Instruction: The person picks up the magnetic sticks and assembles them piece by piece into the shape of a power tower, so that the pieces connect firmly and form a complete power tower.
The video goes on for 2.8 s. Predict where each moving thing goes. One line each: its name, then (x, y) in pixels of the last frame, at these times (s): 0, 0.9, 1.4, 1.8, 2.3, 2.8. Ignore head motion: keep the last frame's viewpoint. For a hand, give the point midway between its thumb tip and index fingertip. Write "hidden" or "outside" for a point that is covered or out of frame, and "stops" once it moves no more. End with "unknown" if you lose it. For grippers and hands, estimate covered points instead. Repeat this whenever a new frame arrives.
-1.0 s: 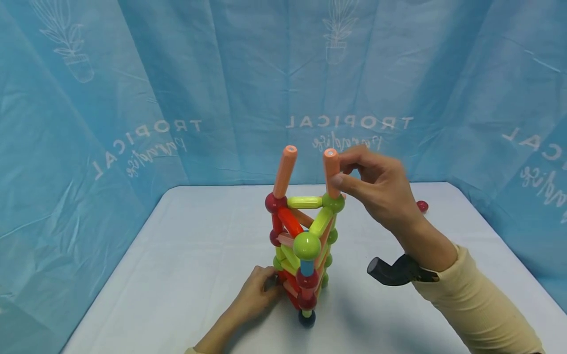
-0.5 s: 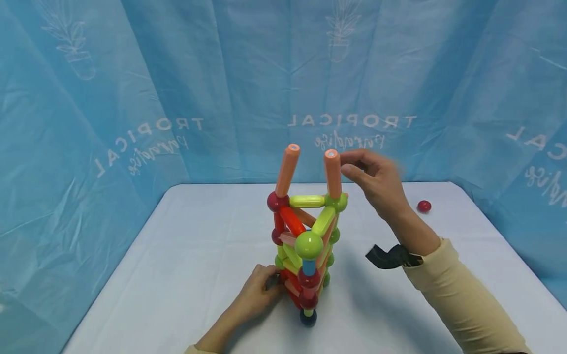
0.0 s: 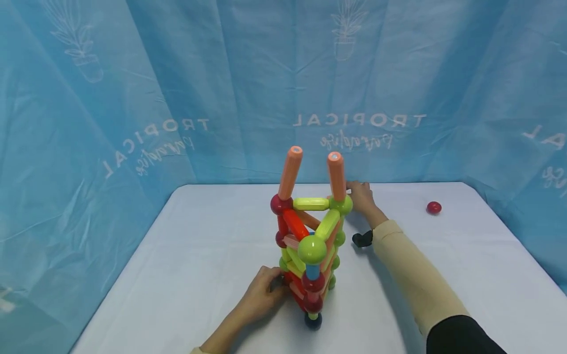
orange magnetic stick: hidden (369, 170) (318, 200) stops
red magnetic ball: (434, 207) (434, 207) (434, 207) (434, 207) (434, 207) (423, 199)
right hand: (334, 192) (353, 178) (307, 210) (351, 193) (429, 195) (416, 195)

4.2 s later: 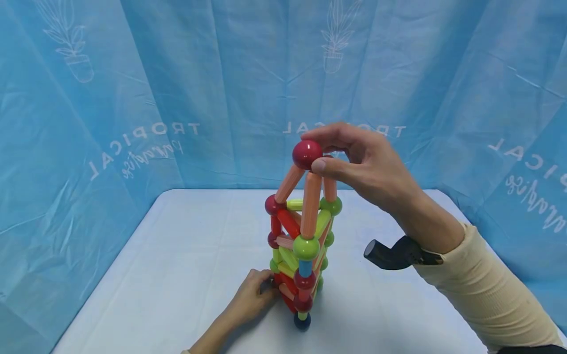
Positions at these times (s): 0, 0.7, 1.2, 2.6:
orange magnetic stick: (311, 205) (311, 205) (311, 205) (327, 180)
red magnetic ball: (307, 154) (308, 154) (308, 154) (318, 137)
colorful magnetic stick tower: (302, 253) (301, 253) (301, 253) (307, 241)
right hand: (301, 155) (313, 162) (311, 176) (318, 269)

